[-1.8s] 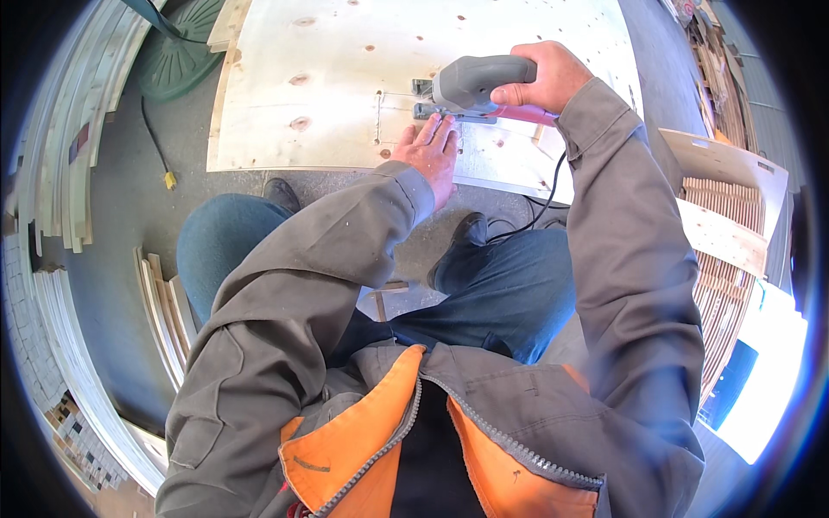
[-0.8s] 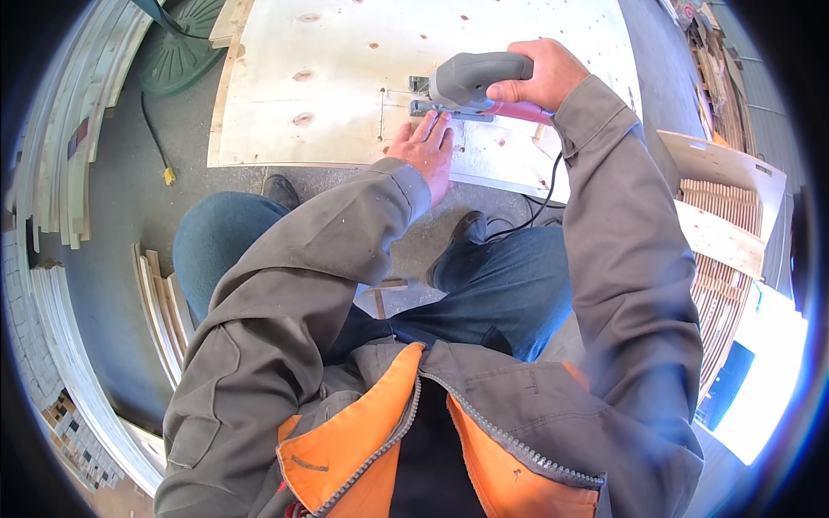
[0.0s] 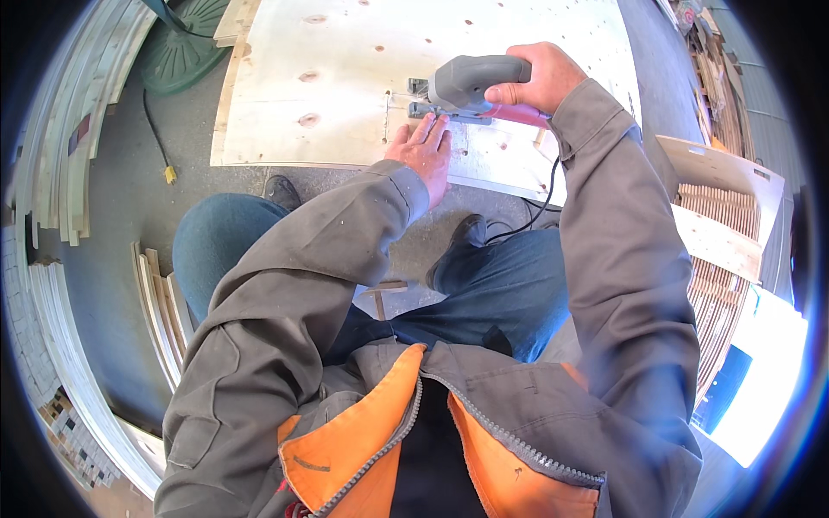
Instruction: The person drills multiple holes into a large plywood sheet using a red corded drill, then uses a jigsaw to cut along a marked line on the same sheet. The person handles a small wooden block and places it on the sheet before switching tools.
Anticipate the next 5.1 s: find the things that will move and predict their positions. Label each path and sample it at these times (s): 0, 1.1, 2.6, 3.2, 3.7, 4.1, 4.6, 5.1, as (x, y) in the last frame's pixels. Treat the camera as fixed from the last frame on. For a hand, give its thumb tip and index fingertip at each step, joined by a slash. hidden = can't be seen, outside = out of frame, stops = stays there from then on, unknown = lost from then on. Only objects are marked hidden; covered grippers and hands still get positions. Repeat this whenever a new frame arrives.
gray and red corded jigsaw: (473, 88) (465, 85) (452, 80) (446, 78) (441, 77) (434, 77) stops
right hand: (488, 97)/(507, 77) (477, 97)/(497, 75) (462, 92)/(485, 70) (456, 91)/(480, 68) (449, 89)/(475, 66) (445, 87)/(467, 64) stops

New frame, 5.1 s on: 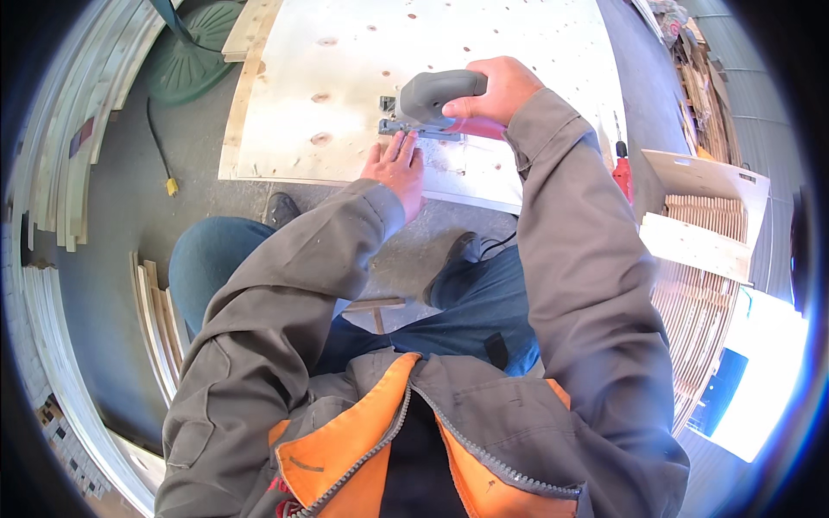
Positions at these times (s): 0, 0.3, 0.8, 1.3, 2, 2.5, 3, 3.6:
gray and red corded jigsaw: (439, 102) (439, 101) (438, 101) (441, 103) (456, 105) (478, 75) (531, 153) (526, 181)
left hand: (420, 198)/(416, 149) (438, 246)/(444, 196) (409, 261)/(415, 218) (418, 251)/(418, 225) (424, 242)/(426, 216) stops
right hand: (448, 114)/(464, 92) (448, 115)/(463, 93) (450, 112)/(466, 93) (463, 115)/(470, 94) (485, 123)/(498, 99) (518, 84)/(527, 68) (562, 172)/(571, 149) (552, 204)/(558, 183)

